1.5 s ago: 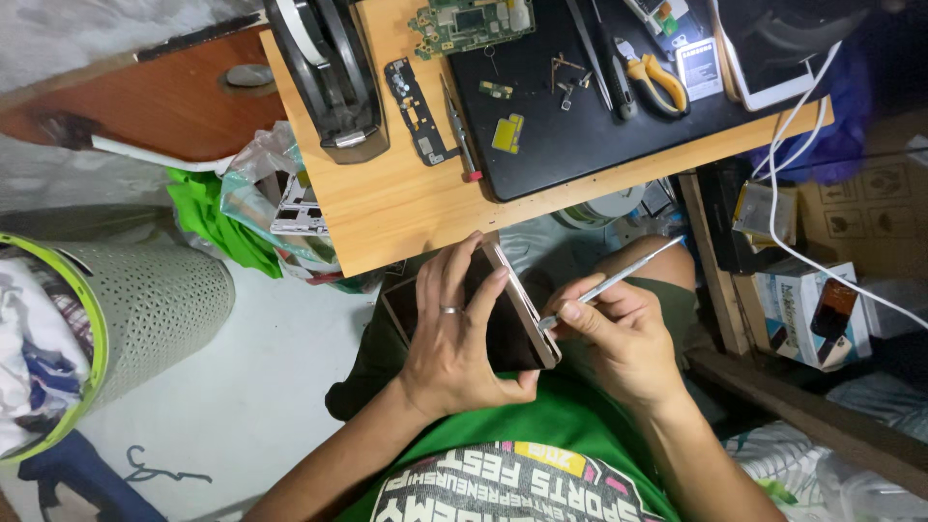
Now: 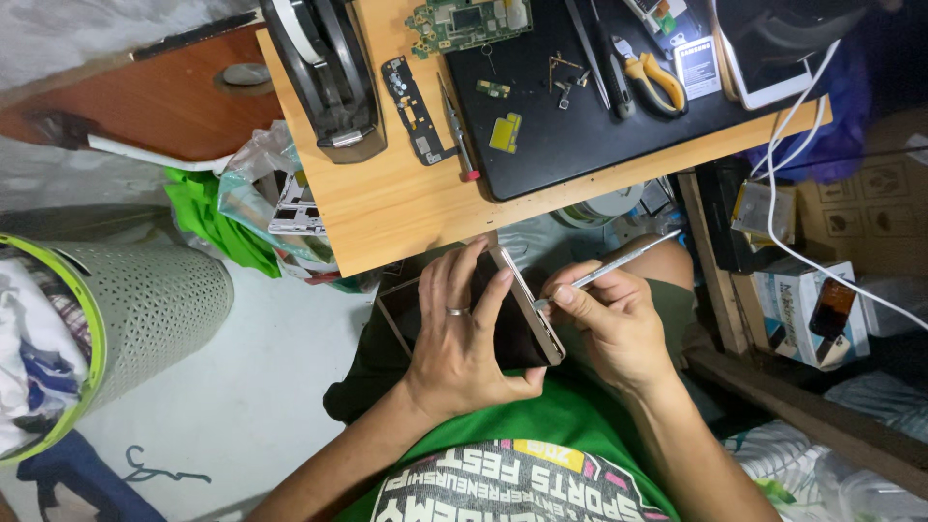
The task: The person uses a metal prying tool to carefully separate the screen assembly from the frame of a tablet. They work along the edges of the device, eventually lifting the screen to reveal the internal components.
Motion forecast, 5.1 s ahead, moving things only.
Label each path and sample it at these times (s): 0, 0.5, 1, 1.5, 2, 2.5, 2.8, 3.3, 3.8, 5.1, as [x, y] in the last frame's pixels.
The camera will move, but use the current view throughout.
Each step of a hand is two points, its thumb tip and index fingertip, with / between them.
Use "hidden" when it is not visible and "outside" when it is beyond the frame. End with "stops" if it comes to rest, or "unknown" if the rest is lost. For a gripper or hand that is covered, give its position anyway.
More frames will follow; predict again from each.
metal prying tool: [609, 268] [596, 266] [625, 291] [575, 312] [616, 272] [603, 259] [596, 259] [582, 307] [591, 286] [579, 213]
gold-framed tablet with black screen: [471, 309] [470, 309] [469, 311] [461, 317] [466, 318] [471, 319] [472, 320] [471, 330] [466, 334] [465, 319]
left hand: [540, 356]/[505, 270] [544, 353]/[505, 265] [546, 360]/[506, 269] [550, 364]/[507, 275] [546, 365]/[520, 285] [547, 368]/[544, 300] [545, 371]/[550, 308] [556, 387]/[543, 327] [542, 383]/[544, 327] [533, 375]/[524, 308]
right hand: [564, 291]/[558, 286] [562, 286]/[556, 281] [552, 287]/[553, 279] [539, 292]/[538, 281] [553, 291]/[552, 283] [560, 283]/[558, 282] [555, 281]/[550, 281] [548, 291]/[548, 289] [552, 281]/[552, 277] [555, 235]/[565, 241]

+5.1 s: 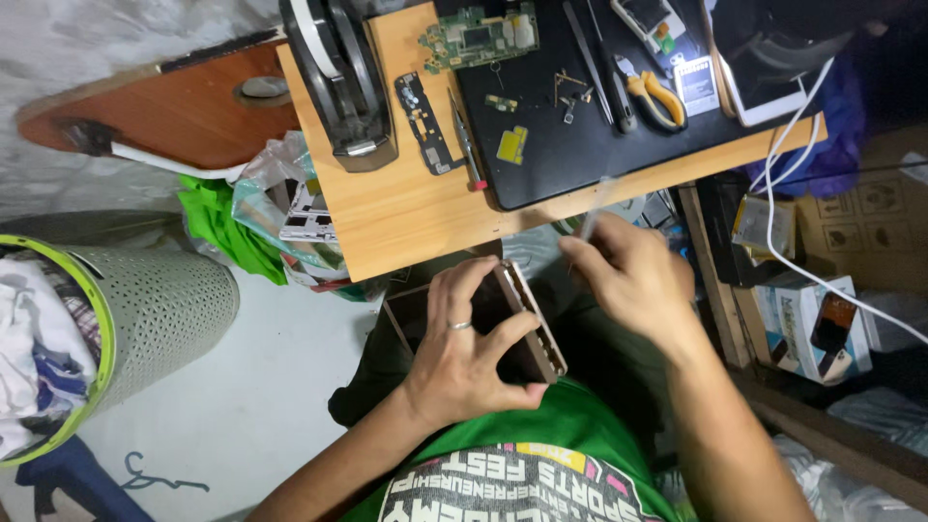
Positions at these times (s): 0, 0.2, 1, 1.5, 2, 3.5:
metal prying tool: [587, 225] [484, 171] [444, 115] [447, 128] stops
gold-framed tablet with black screen: [476, 323] [467, 312] [430, 297] [453, 275] [479, 298] [478, 305]
left hand: [540, 380]/[534, 313] [514, 376]/[491, 302] [481, 340]/[397, 260] [486, 264]/[426, 195] [440, 225]/[430, 182] [360, 241]/[407, 197]
right hand: [563, 246]/[572, 252] [501, 232]/[520, 226] [459, 180]/[477, 167] [474, 355]/[466, 283] [518, 335]/[491, 285] [556, 319]/[531, 287]

